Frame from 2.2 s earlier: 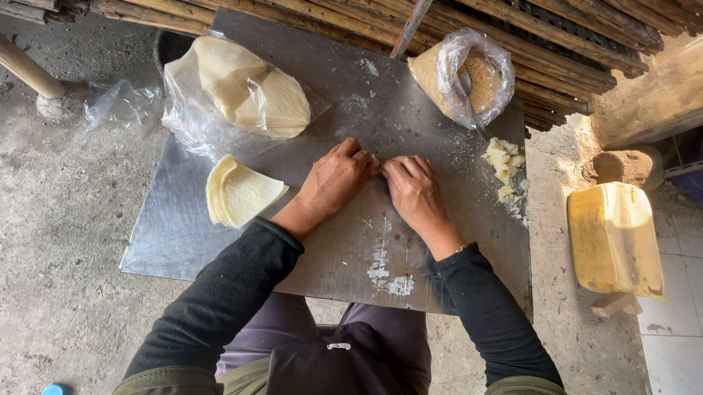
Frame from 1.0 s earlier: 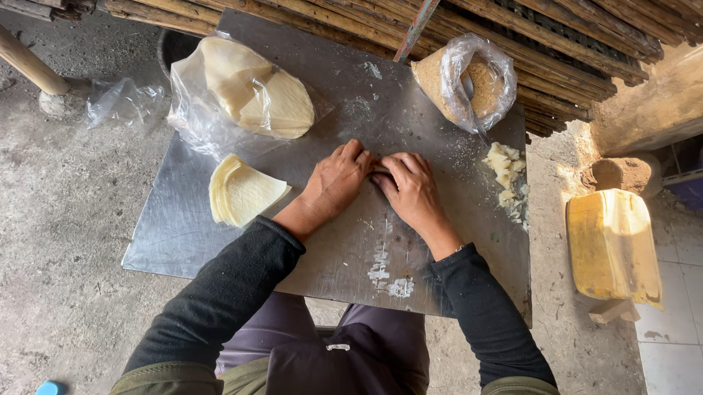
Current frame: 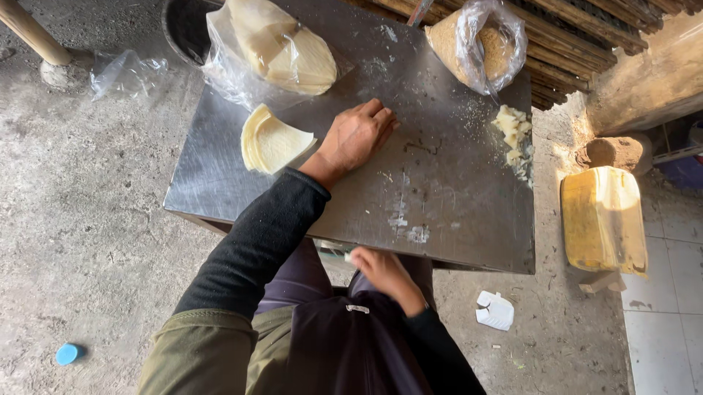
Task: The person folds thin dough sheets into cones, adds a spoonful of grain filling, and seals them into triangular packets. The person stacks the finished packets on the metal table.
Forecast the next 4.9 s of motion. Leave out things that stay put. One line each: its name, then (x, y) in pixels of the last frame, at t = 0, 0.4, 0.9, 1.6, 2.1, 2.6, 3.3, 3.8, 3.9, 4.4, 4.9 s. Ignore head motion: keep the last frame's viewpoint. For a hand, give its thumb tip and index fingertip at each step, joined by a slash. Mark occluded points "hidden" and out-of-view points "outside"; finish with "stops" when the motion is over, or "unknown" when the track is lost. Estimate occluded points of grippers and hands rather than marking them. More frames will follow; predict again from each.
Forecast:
stack of thin dough sheets: (272, 143) (272, 143) (284, 147) (386, 81) (383, 72) (381, 80) (375, 75) (377, 78) (379, 77) (383, 71) (387, 75)
left hand: (394, 125)/(389, 119) (365, 115)/(353, 110) (277, 133)/(249, 125) (373, 68)/(373, 72) (374, 78)/(375, 85) (373, 77)/(377, 89) (378, 82)/(378, 89) (373, 76)/(360, 63) (372, 77)/(362, 66) (380, 83)/(380, 87) (387, 78)/(383, 85)
right hand: (353, 260)/(356, 259) (363, 263)/(361, 250) (363, 288)/(356, 271) (406, 67)/(403, 57) (390, 77)/(393, 65) (395, 77)/(393, 70) (389, 83)/(392, 77) (393, 85)/(387, 81) (393, 83)/(386, 79) (394, 81)/(395, 68) (395, 85)/(396, 71)

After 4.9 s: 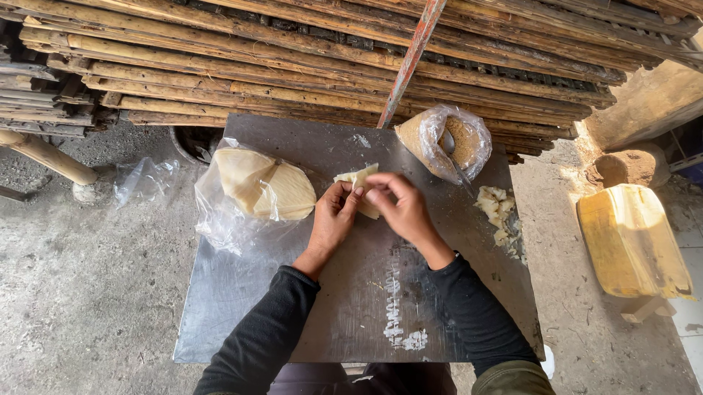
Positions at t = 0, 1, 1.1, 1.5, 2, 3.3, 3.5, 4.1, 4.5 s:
stack of thin dough sheets: (360, 188) (374, 199) (374, 199) (370, 196) (356, 192) (370, 214) (366, 212) (370, 218) (368, 219)
single thin dough sheet: hidden hidden hidden (385, 186) (383, 197) hidden hidden (365, 183) (385, 205)
left hand: (361, 190)/(360, 193) (371, 202)/(368, 205) (371, 202)/(368, 205) (368, 198)/(364, 200) (356, 190)/(359, 192) (363, 193)/(372, 199) (359, 188)/(369, 198) (371, 202)/(371, 207) (372, 209)/(370, 211)
right hand: (370, 194)/(368, 182) (395, 176)/(396, 171) (395, 175)/(396, 172) (395, 175)/(396, 169) (403, 180)/(401, 177) (380, 207)/(374, 199) (373, 213)/(369, 202) (380, 196)/(381, 189) (383, 200)/(380, 193)

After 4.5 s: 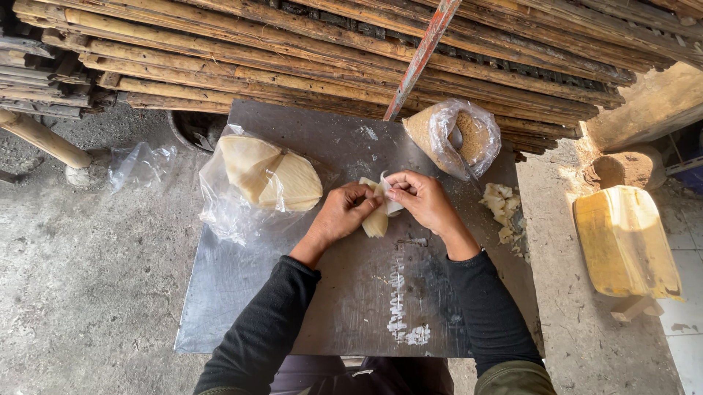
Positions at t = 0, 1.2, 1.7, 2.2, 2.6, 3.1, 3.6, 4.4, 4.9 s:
stack of thin dough sheets: (373, 211) (352, 179) (354, 178) (363, 180) (369, 186) (355, 179) (348, 177) (348, 176) (353, 172)
single thin dough sheet: (391, 197) (367, 142) (366, 144) (367, 147) (367, 147) (367, 147) (367, 147) hidden hidden
single thin dough sheet: hidden hidden hidden hidden (390, 172) (395, 182) (381, 150) (369, 147) (370, 148)
left hand: (378, 200)/(375, 203) (344, 166)/(346, 179) (345, 167)/(346, 181) (375, 189)/(367, 184) (376, 187)/(373, 180) (358, 170)/(356, 169) (345, 169)/(331, 155) (343, 167)/(330, 154) (333, 165)/(333, 153)
right hand: (389, 192)/(385, 185) (383, 160)/(371, 153) (378, 162)/(370, 156) (379, 179)/(376, 171) (400, 165)/(394, 163) (400, 171)/(398, 176) (383, 155)/(381, 149) (375, 167)/(370, 160) (389, 154)/(385, 147)

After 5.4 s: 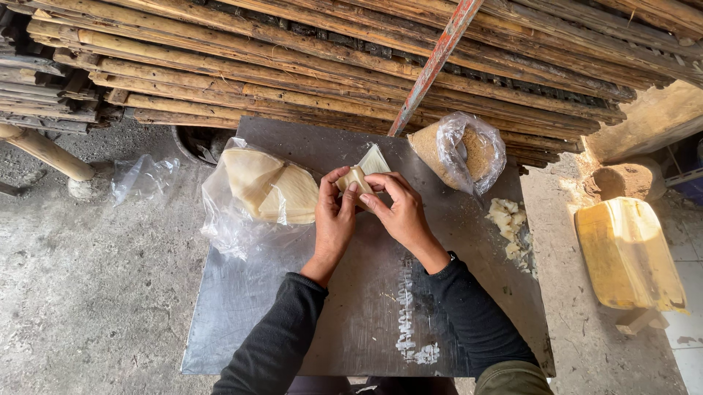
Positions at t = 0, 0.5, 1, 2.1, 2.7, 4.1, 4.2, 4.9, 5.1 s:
single thin dough sheet: hidden (378, 179) (377, 168) (374, 168) (376, 162) hidden hidden hidden hidden
left hand: (352, 186)/(347, 170) (355, 186)/(346, 171) (341, 179)/(333, 168) (341, 179)/(332, 167) (347, 180)/(346, 165) (342, 178)/(333, 166) (342, 178)/(333, 166) (344, 180)/(336, 166) (351, 182)/(345, 164)
right hand: (361, 196)/(367, 177) (383, 180)/(381, 176) (385, 179)/(378, 172) (377, 195)/(370, 187) (364, 198)/(370, 179) (378, 192)/(374, 181) (377, 195)/(372, 183) (385, 198)/(381, 185) (394, 181)/(393, 174)

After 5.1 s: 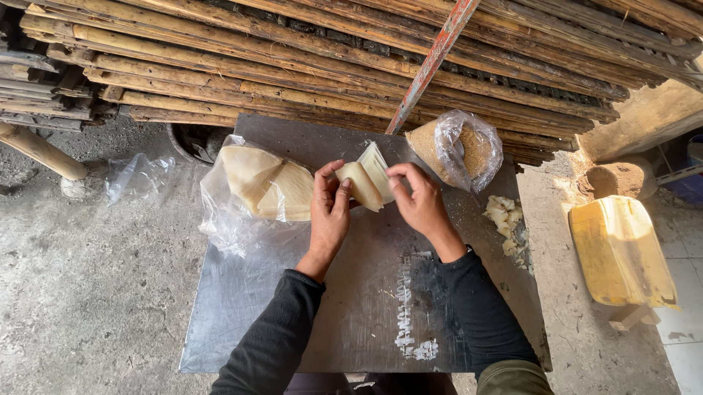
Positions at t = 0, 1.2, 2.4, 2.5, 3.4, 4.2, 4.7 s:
single thin dough sheet: (378, 179) (397, 178) (378, 174) (378, 174) hidden hidden hidden
left hand: (348, 181)/(342, 164) (355, 182)/(342, 165) (347, 178)/(334, 163) (346, 177)/(335, 163) (356, 186)/(348, 166) (369, 191)/(351, 170) (346, 178)/(332, 167)
right hand: (391, 180)/(390, 173) (407, 169)/(405, 170) (369, 210)/(372, 201) (375, 206)/(376, 199) (373, 188)/(377, 176) (384, 189)/(385, 177) (392, 191)/(390, 181)

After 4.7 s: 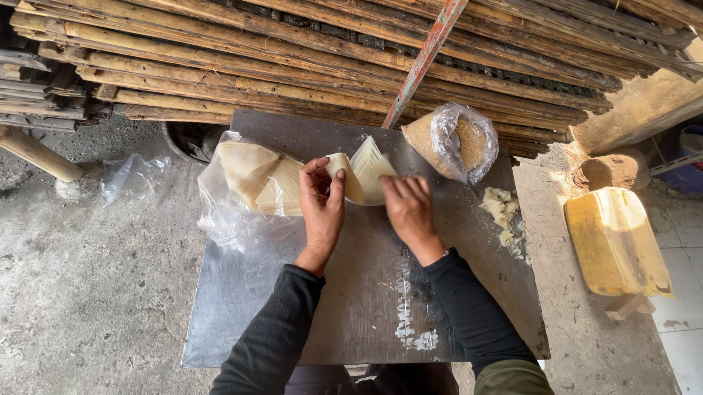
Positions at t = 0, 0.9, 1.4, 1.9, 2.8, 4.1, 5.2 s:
stack of thin dough sheets: (345, 178) (347, 181) (367, 183) (368, 192) (341, 176) (347, 180) (377, 195)
single thin dough sheet: hidden hidden hidden hidden (382, 175) (370, 192) hidden
left hand: (341, 173)/(327, 162) (343, 174)/(331, 163) (363, 185)/(353, 166) (370, 187)/(353, 164) (337, 172)/(324, 162) (343, 176)/(330, 164) (376, 200)/(373, 177)
right hand: (388, 185)/(386, 175) (373, 204)/(371, 198) (371, 193)/(375, 175) (372, 192)/(372, 183) (389, 179)/(385, 171) (373, 205)/(370, 201) (382, 194)/(376, 186)

